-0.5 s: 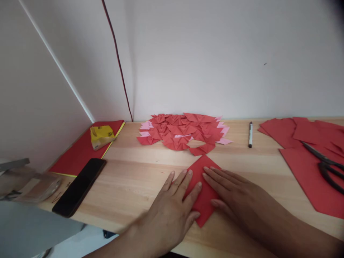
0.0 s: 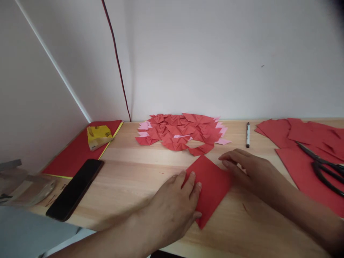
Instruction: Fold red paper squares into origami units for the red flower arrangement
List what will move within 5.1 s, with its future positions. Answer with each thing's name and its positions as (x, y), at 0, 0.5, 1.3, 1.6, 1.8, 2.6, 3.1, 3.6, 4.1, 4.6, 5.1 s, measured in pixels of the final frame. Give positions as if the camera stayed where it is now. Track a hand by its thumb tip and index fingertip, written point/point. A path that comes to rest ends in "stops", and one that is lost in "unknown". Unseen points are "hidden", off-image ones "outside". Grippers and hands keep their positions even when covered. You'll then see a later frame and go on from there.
folded red paper square: (205, 188) (204, 189) (206, 190) (206, 190) (206, 190) (202, 180) (203, 184) stops
left hand: (203, 215)/(199, 185) (203, 195)/(202, 198) (200, 190)/(208, 176) (200, 190)/(210, 176) (197, 189)/(207, 173) (204, 197)/(209, 177) (208, 196)/(208, 171) (208, 196)/(213, 175) (214, 207)/(217, 180) (212, 203)/(217, 180) (202, 195)/(205, 172)
right hand: (225, 162)/(222, 167) (222, 166)/(227, 172) (221, 166)/(230, 175) (221, 166)/(229, 175) (221, 165)/(229, 174) (208, 201)/(195, 173) (214, 207)/(211, 174) (221, 199)/(215, 169) (217, 195)/(210, 171) (222, 192)/(209, 167) outside/(208, 218)

